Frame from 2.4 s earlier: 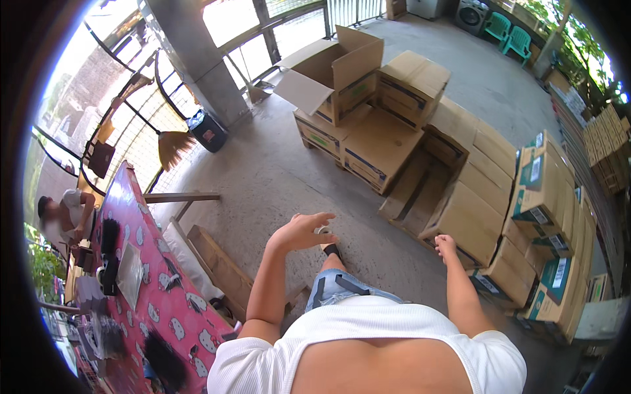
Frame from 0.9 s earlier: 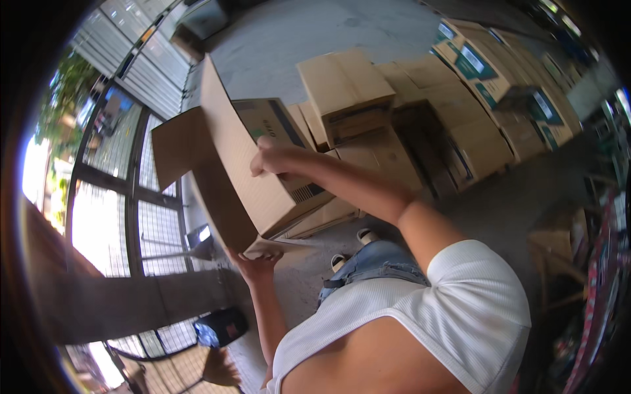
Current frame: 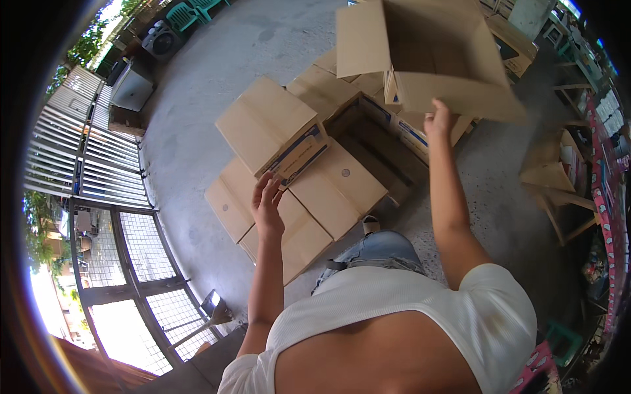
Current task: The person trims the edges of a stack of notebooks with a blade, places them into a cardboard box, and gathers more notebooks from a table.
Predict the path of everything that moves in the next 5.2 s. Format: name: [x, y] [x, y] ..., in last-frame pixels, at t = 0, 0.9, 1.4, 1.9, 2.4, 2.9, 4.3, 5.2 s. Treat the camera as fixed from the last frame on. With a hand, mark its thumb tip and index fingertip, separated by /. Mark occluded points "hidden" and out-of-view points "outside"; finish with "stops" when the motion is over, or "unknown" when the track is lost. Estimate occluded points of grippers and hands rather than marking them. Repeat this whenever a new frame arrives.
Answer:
empty open cardboard box: [434, 54] [397, 126] [383, 122] [383, 124] [392, 133] [408, 130] [409, 97] [361, 43]
left hand: [270, 181]/[270, 172] [283, 176]/[285, 171] [273, 186]/[276, 181] [334, 181]/[321, 176] [363, 172]/[359, 166] [387, 143]/[374, 140] [339, 101]/[344, 90] [283, 141]/[254, 148]
right hand: [435, 101]/[452, 97] [351, 159]/[346, 153] [341, 142]/[337, 141] [325, 131]/[319, 131] [418, 168]/[429, 160] [457, 169]/[459, 158] [518, 162]/[525, 144] [408, 48]/[410, 43]

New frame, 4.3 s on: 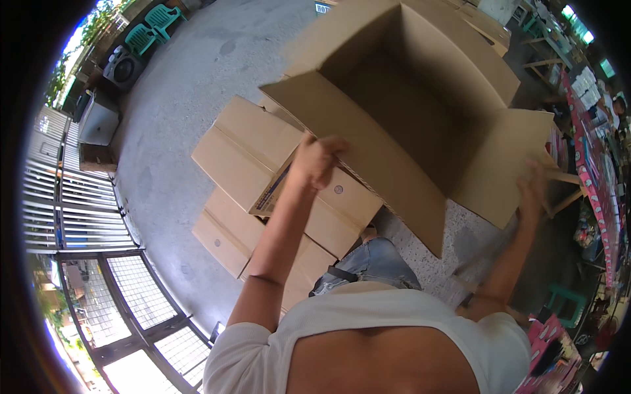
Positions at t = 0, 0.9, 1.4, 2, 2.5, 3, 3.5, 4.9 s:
empty open cardboard box: [409, 118] [329, 47] [326, 43] [327, 49] stops
taped cardboard box of notebooks: [246, 156] [248, 148] [246, 146] [247, 143] [240, 159] [240, 190] [253, 196] [314, 243]
left hand: [347, 140]/[348, 125] [269, 171]/[238, 183] [270, 171]/[239, 183] [270, 170]/[240, 177] [254, 194]/[227, 203] [219, 216]/[207, 217] [226, 238]/[224, 244] [248, 218]/[229, 228]
right hand: [520, 176]/[526, 159] [387, 52]/[388, 47] [380, 49]/[383, 44] [306, 123]/[313, 125] [294, 146]/[306, 149] [286, 168]/[296, 158] [283, 134]/[293, 124] [368, 259]/[380, 249]

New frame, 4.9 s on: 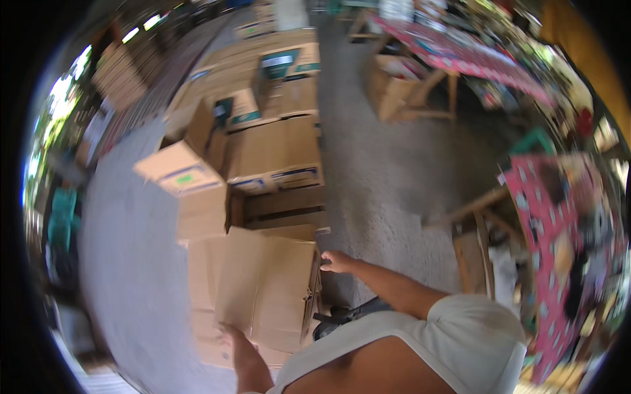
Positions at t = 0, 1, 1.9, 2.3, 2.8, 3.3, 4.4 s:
blue-handled cutters: hidden [564, 170] [555, 164] [558, 152] [521, 130] [416, 173] [428, 246]
left hand: [223, 318]/[218, 338] [437, 184]/[424, 175] [543, 168]/[542, 166] [543, 154]/[541, 152] [481, 117]/[480, 117] [375, 175]/[377, 179] [376, 243]/[384, 246]
right hand: [322, 267]/[324, 253] [537, 243]/[537, 242] [538, 229]/[539, 230] [540, 225]/[541, 227] [537, 222]/[537, 222] [534, 216]/[533, 218] [402, 238]/[398, 237]

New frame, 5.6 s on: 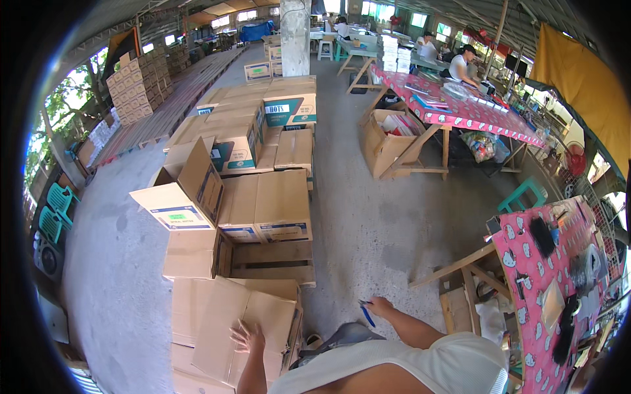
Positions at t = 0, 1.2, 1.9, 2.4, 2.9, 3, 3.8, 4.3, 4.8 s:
taped cardboard box of notebooks: [246, 333] [246, 333] [246, 333] [246, 333] [262, 325] [268, 312] [258, 329] [267, 336] [264, 332]
blue-handled cutters: [366, 311] [376, 330] [374, 336] [376, 343] [375, 321] [364, 316] [338, 294] [277, 277] [266, 282]
left hand: [258, 324]/[239, 317] [251, 296]/[250, 282] [245, 287]/[250, 284] [247, 284]/[249, 283] [250, 282]/[250, 279] [252, 282]/[250, 279] [261, 284]/[255, 284] [257, 292]/[255, 290] [255, 286]/[252, 288]
right hand: [364, 307]/[369, 304] [372, 324]/[378, 322] [371, 332]/[377, 329] [375, 342]/[381, 339] [369, 322]/[377, 318] [359, 315]/[366, 311] [332, 289]/[337, 286] [273, 273]/[274, 269] [262, 279]/[262, 278]

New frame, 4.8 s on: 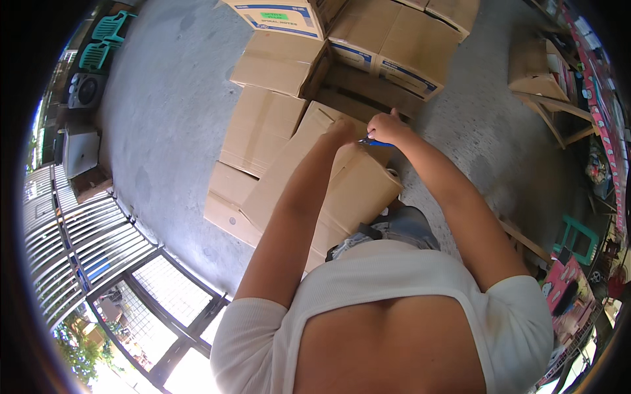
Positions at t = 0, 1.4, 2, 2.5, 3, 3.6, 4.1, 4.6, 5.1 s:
taped cardboard box of notebooks: [330, 182] [332, 192] [315, 185] [305, 190] [323, 199] [317, 201] [332, 200] [303, 192] [309, 183]
blue-handled cutters: [375, 142] [365, 161] [380, 189] [385, 187] [326, 210] [289, 246] [333, 191] [349, 203] [371, 181]
left hand: [354, 136]/[347, 135] [348, 150]/[354, 139] [324, 166]/[324, 134] [263, 131]/[252, 113] [332, 211]/[301, 196] [331, 207]/[308, 199] [354, 265]/[353, 250] [338, 242]/[336, 232] [321, 230]/[323, 218]
right hand: [371, 137]/[370, 134] [367, 150]/[374, 152] [379, 177]/[385, 164] [384, 177]/[387, 162] [313, 202]/[317, 195] [281, 238]/[280, 232] [330, 203]/[329, 195] [351, 201]/[346, 195] [375, 172]/[371, 164]

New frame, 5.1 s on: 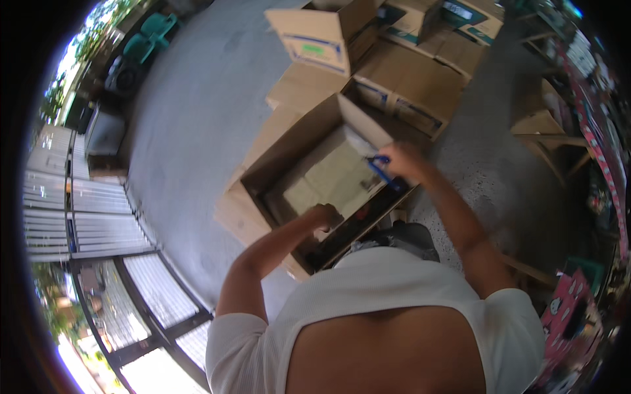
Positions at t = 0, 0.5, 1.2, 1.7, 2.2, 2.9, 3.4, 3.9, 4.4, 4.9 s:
taped cardboard box of notebooks: [323, 182] [337, 174] [337, 174] [337, 174] [337, 174] hidden hidden hidden hidden hidden
blue-handled cutters: [381, 169] [451, 209] [566, 381] [517, 346] [484, 321] [570, 278] [561, 318] [549, 333] [543, 335] [544, 333]
pack of clear plastic sleeves: [330, 177] [336, 178] [334, 162] [379, 84] [468, 293] hidden hidden [530, 207] [534, 217] [545, 182]
left hand: [329, 230]/[332, 220] [354, 213]/[351, 197] [325, 178]/[320, 178] [379, 145]/[375, 143] [456, 273]/[455, 270] unknown
right hand: [384, 161]/[382, 156] [441, 203]/[440, 199] [572, 360]/[586, 356] [438, 299]/[437, 296] [482, 309]/[485, 307] [567, 273]/[568, 273] [562, 308]/[559, 314] [551, 324]/[550, 329] [545, 330]/[543, 336] [546, 330]/[542, 334]

